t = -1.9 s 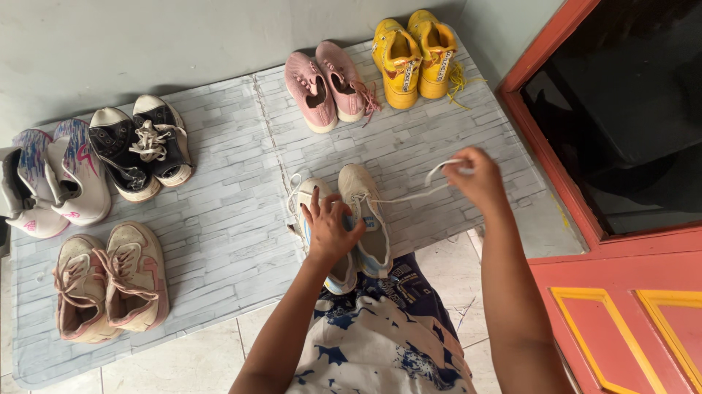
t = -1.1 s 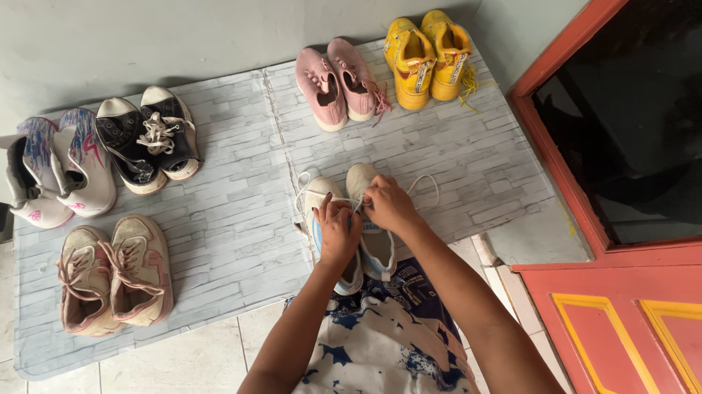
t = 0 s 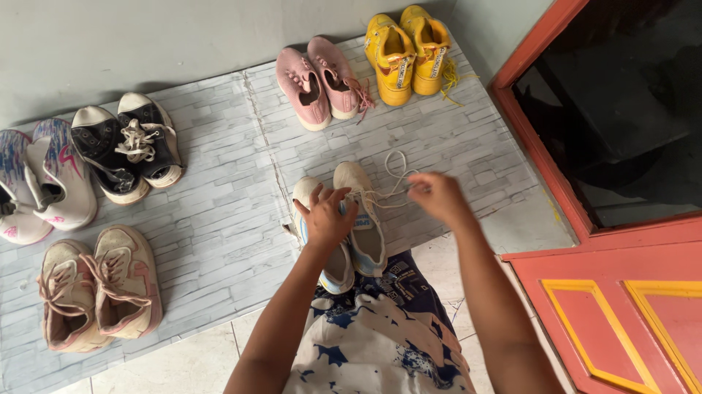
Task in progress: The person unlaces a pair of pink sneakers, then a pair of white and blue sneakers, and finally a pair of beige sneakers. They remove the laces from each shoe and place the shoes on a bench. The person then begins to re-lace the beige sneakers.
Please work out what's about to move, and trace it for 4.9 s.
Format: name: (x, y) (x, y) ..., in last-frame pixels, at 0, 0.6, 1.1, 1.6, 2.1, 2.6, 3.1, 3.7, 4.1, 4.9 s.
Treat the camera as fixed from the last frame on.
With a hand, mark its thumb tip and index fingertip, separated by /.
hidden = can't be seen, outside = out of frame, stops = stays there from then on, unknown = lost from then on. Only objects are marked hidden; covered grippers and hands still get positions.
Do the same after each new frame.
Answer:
white shoelace: (391, 186) (393, 186) (358, 193) (356, 197) (366, 195) (342, 195) (328, 200) (324, 184) (358, 197) (448, 175)
left hand: (353, 206)/(348, 192) (359, 213)/(354, 205) (299, 168)/(314, 181) (316, 187)/(317, 182) (341, 199)/(342, 198) (319, 172)/(321, 179) (323, 195)/(328, 193) (321, 178)/(329, 165) (351, 194)/(356, 175) (351, 193)/(359, 176)
right hand: (411, 192)/(411, 180) (376, 237)/(381, 227) (382, 232)/(386, 224) (383, 231)/(386, 224) unknown

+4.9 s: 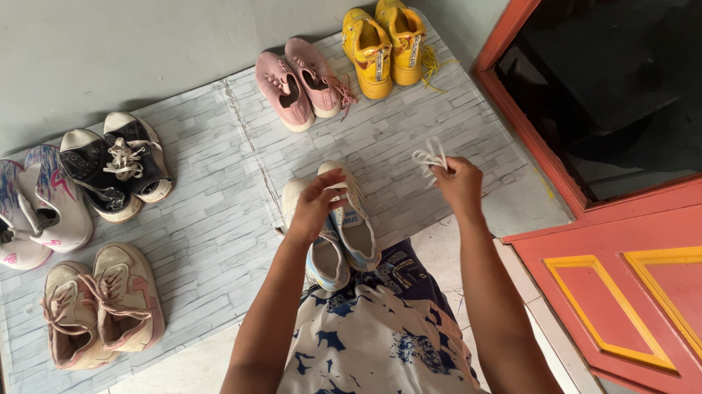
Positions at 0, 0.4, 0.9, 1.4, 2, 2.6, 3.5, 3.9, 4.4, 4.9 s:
white and blue sneaker: (351, 217) (351, 217) (347, 213) (381, 194) (377, 184) stops
white and blue sneaker: (321, 241) (321, 241) (314, 231) (345, 217) (350, 211) (351, 215) (348, 215) stops
white shoelace: hidden hidden (310, 219) (343, 207) (346, 201) (376, 184) (342, 201) (305, 202) (331, 206) (336, 207)
left hand: (334, 189)/(341, 171) (313, 203)/(313, 187) (327, 239)/(300, 197) (345, 233)/(332, 191) (350, 231)/(340, 213) (351, 226)/(351, 209) (327, 201)/(320, 196) (255, 179)/(243, 174) (342, 229)/(317, 203) (330, 228)/(328, 202)
right hand: (432, 170)/(436, 162) (389, 207)/(392, 191) (373, 220)/(369, 200) (409, 203)/(404, 185) (361, 204)/(359, 200) (420, 151)/(419, 145) (377, 212)/(371, 207) (369, 217)/(369, 209) (364, 225)/(368, 206) (370, 219)/(373, 202)

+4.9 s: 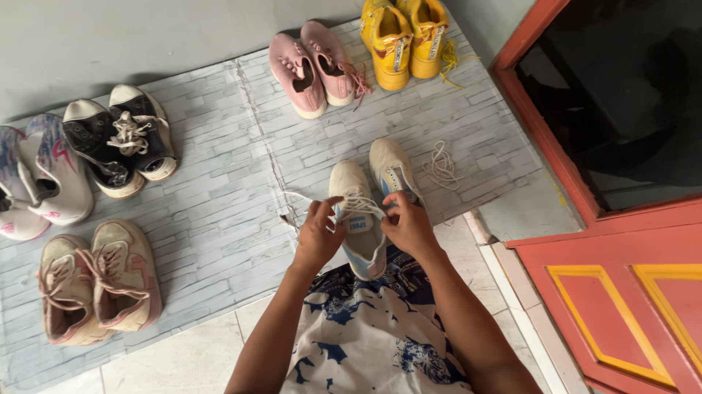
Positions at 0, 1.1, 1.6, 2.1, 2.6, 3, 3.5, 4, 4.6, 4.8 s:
white shoelace: (349, 205) (330, 209) (352, 214) (383, 201) (367, 206) (357, 205) (345, 201) (319, 196) (348, 205) (351, 206)
left hand: (341, 225)/(341, 199) (295, 199)/(279, 178) (361, 234)/(343, 208) (358, 232)/(345, 209) (360, 222)/(353, 201) (356, 219)/(358, 206) (340, 197)/(336, 199) (279, 163)/(281, 166) (361, 232)/(342, 206) (361, 233)/(346, 211)
right hand: (382, 219)/(387, 202) (385, 219)/(375, 200) (377, 226)/(380, 220) (439, 167)/(437, 170) (390, 214)/(390, 201) (383, 218)/(388, 208) (385, 216)/(391, 209) (385, 219)/(391, 211) (373, 218)/(362, 204) (373, 213)/(372, 208)

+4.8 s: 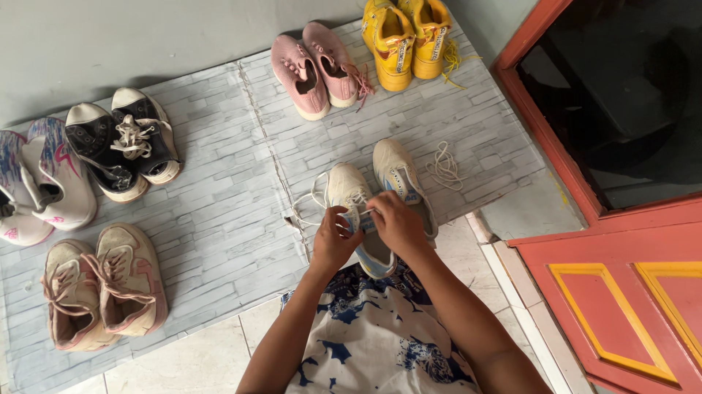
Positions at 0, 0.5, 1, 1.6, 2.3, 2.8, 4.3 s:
white shoelace: (351, 206) (390, 195) (374, 200) (359, 202) (330, 193) (331, 199) (380, 192)
left hand: (361, 233)/(346, 212) (360, 233)/(346, 210) (360, 220)/(349, 195) (355, 214)/(355, 205) (283, 178)/(288, 177) (332, 198)/(292, 180) (365, 229)/(345, 196)
right hand: (373, 213)/(373, 207) (443, 163)/(445, 158) (392, 204)/(391, 190) (385, 216)/(384, 202) (385, 216)/(385, 205) (379, 214)/(370, 196) (426, 178)/(439, 149)

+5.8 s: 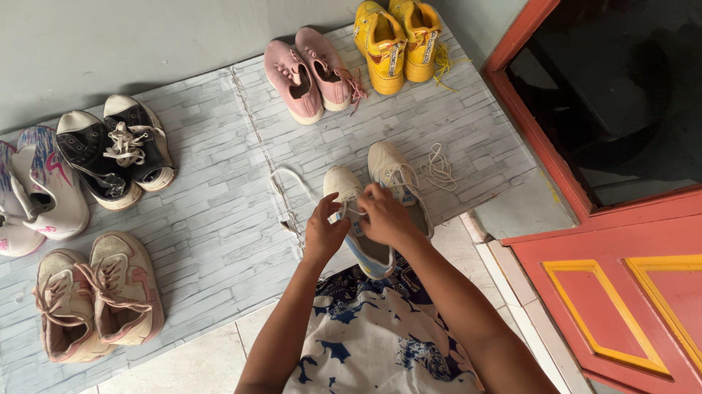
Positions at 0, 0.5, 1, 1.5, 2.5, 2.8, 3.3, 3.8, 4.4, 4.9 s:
white shoelace: (346, 204) (386, 186) (391, 186) (381, 190) (357, 198) (357, 200) (340, 204) (341, 202) (321, 213) (307, 195)
left hand: (346, 219)/(336, 193) (345, 219)/(339, 197) (348, 220)/(340, 195) (344, 206)/(344, 195) (321, 185)/(318, 183) (335, 209)/(329, 221) (314, 178)/(324, 189) (333, 206)/(326, 214) (312, 182)/(317, 193) (299, 171)/(307, 184)
right hand: (364, 222)/(365, 212) (425, 164)/(425, 167) (425, 176)/(428, 158) (378, 222)/(381, 214) stops

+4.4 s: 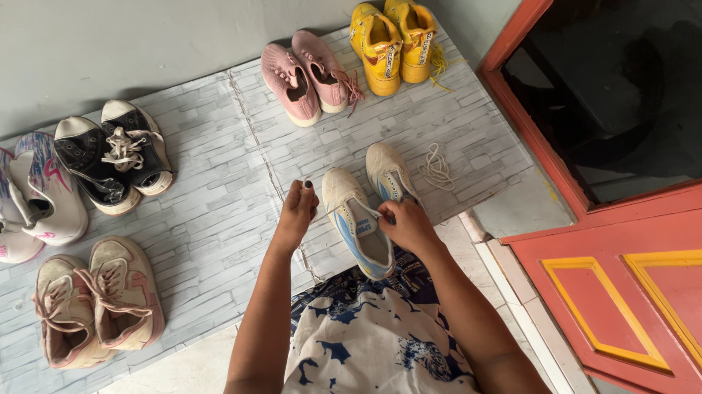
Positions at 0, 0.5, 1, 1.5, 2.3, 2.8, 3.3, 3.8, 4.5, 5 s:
white and blue sneaker: (394, 188) (394, 188) (394, 188) (394, 188) (394, 188) (394, 188) (394, 188) (401, 200) (468, 143) (463, 141)
white and blue sneaker: (358, 223) (359, 224) (358, 227) (358, 227) (358, 227) (358, 227) (358, 227) (364, 222) (436, 156) (437, 149)
white shoelace: (435, 169) (435, 169) (435, 169) (435, 169) (435, 169) (435, 169) (443, 182) (438, 205) (520, 132) (536, 131)
white shoelace: (318, 214) (304, 197) (340, 212) (347, 211) (464, 148) (433, 172) (430, 180) (419, 204) (487, 144) (502, 148)
left hand: (309, 184)/(314, 195) (295, 173)/(304, 186) (311, 191)/(342, 191) (316, 195)/(351, 193) (355, 185)/(376, 186) (369, 195)/(366, 187) (352, 224)/(323, 202) (367, 247)/(338, 222) (432, 173)/(413, 152) (433, 164)/(412, 148)
right hand: (379, 221)/(381, 215) (379, 221)/(381, 216) (356, 225)/(364, 199) (355, 223)/(355, 212) (477, 142)/(476, 132) (441, 188)/(438, 156) (429, 192)/(427, 179) (413, 214)/(416, 203) (486, 152)/(485, 144) (495, 150)/(495, 146)

